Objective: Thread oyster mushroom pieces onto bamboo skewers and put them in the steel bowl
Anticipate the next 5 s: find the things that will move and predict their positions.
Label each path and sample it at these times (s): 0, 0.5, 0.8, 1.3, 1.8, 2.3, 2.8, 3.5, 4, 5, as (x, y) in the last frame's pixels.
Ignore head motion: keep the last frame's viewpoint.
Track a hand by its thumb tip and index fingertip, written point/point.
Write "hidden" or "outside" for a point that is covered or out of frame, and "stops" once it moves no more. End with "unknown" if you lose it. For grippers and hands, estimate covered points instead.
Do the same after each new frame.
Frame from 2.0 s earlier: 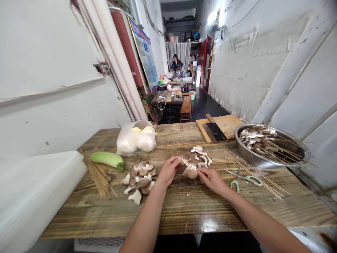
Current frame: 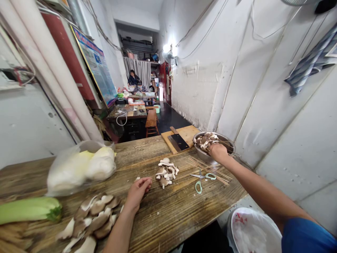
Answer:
bamboo skewer loaded with oyster mushrooms: (207, 141) (205, 132) (220, 124) (221, 134) (224, 138) (228, 140) stops
left hand: (152, 179)/(152, 179) (152, 180)/(152, 179) (152, 180)/(152, 179) (152, 181)/(151, 180) (152, 181)/(151, 180) (153, 181)/(152, 180) (153, 181)/(151, 180) (155, 181)/(156, 180) (163, 173)/(166, 168) (142, 168)/(142, 172)
right hand: (211, 151)/(212, 150) (215, 139)/(216, 141) (232, 131)/(232, 135) (231, 140)/(230, 142) (227, 143)/(230, 147) (231, 146)/(235, 146) (240, 139)/(240, 142) (220, 176)/(222, 180) (215, 174)/(213, 173) unknown

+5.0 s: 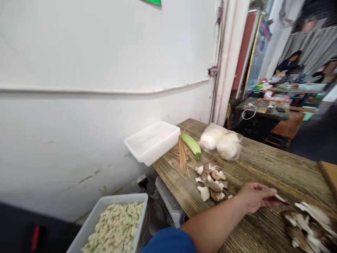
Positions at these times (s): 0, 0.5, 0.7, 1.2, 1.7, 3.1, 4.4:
bamboo skewer: hidden hidden hidden (297, 219) (291, 225) stops
brown oyster mushroom piece: (280, 198) (272, 187) (269, 183) (273, 188) (276, 192) (276, 201) (279, 192)
left hand: (277, 190)/(269, 191) (271, 184)/(268, 186) (272, 181)/(271, 189) (279, 197)/(273, 194) (280, 198)/(276, 197) (280, 204)/(274, 197) (270, 194)/(269, 193)

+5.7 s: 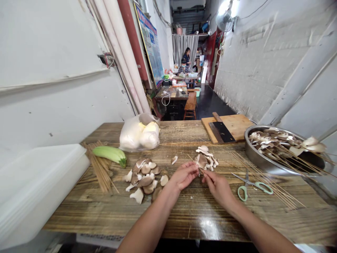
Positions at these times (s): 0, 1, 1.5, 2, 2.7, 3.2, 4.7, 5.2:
bamboo skewer: (198, 165) (198, 167) (198, 167) (197, 167) (200, 164) (209, 158) (198, 166) (199, 166)
brown oyster mushroom piece: (201, 162) (202, 164) (202, 164) (202, 164) (205, 162) (214, 156) (204, 164) (205, 164)
small oyster mushroom piece: (174, 160) (178, 159) (183, 158) (184, 157) (198, 168) (207, 159) (196, 169) (197, 169)
left hand: (198, 166)/(196, 165) (181, 160)/(180, 161) (186, 158)/(184, 157) (185, 157)/(183, 156) (199, 166)/(199, 165) (202, 171)/(201, 169) (187, 156)/(184, 151) (187, 156)/(184, 155)
right hand: (206, 176)/(201, 177) (204, 174)/(203, 183) (204, 174)/(203, 182) (204, 174)/(204, 184) (207, 171)/(206, 180) (214, 165)/(211, 170) (205, 174)/(205, 183) (206, 175)/(205, 183)

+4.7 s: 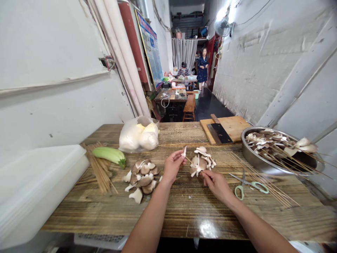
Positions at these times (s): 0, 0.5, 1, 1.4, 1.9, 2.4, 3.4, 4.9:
white-stemmed oyster mushroom piece: (184, 152) (186, 152) (187, 153) (190, 154) (198, 159) (195, 160) (193, 164) (195, 168)
left hand: (185, 156)/(183, 152) (185, 156)/(183, 155) (184, 156)/(182, 154) (186, 157)/(185, 156) (195, 163)/(195, 161) (193, 160)/(193, 159) (193, 160)/(194, 161) (195, 163)/(196, 163)

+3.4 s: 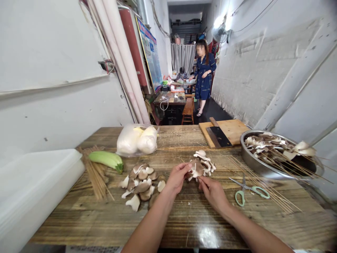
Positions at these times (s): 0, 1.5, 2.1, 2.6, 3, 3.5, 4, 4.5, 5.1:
bamboo skewer: (194, 172) (197, 174) (206, 161) (201, 167) (200, 168) (200, 169) (199, 170) (205, 163) (204, 163)
small pale oyster mushroom piece: hidden hidden (194, 166) (186, 162) (185, 163) (185, 162) (186, 163) (187, 164) (186, 161)
left hand: (193, 165)/(193, 165) (195, 168)/(195, 167) (198, 171)/(194, 169) (187, 161)/(186, 159) (183, 159)/(181, 159) (183, 159)/(181, 160) (185, 161)/(183, 161) (183, 160)/(183, 158) (188, 164)/(185, 165)
right hand: (201, 180)/(199, 188) (197, 181)/(199, 186) (209, 168)/(209, 175) (203, 176)/(205, 184) (203, 177)/(205, 184) (202, 177)/(204, 186) (202, 177)/(204, 187) (208, 170)/(209, 180) (208, 170)/(209, 179)

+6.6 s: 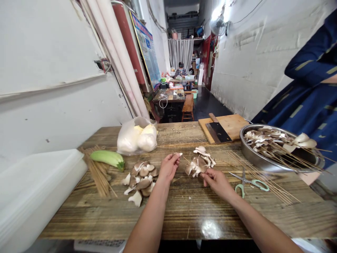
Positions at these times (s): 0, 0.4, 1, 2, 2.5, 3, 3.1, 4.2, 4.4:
bamboo skewer: (196, 167) (196, 169) (195, 169) (195, 168) (196, 168) (196, 168) (196, 168) (203, 157) (202, 158)
slender oyster mushroom piece: hidden hidden hidden hidden hidden hidden hidden (194, 169) (188, 157)
left hand: (180, 154)/(178, 155) (180, 157)/(178, 153) (181, 156)/(180, 155) (180, 156)/(180, 156) (181, 156)/(180, 156) (184, 159)/(181, 158) (184, 159)/(180, 158) (195, 173)/(194, 172) (185, 161)/(183, 157)
right hand: (202, 174)/(205, 183) (202, 176)/(205, 186) (202, 175)/(205, 185) (201, 174)/(205, 185) (201, 174)/(205, 186) (202, 175)/(205, 185) (202, 175)/(205, 185) (209, 164)/(210, 174) (208, 165)/(210, 175)

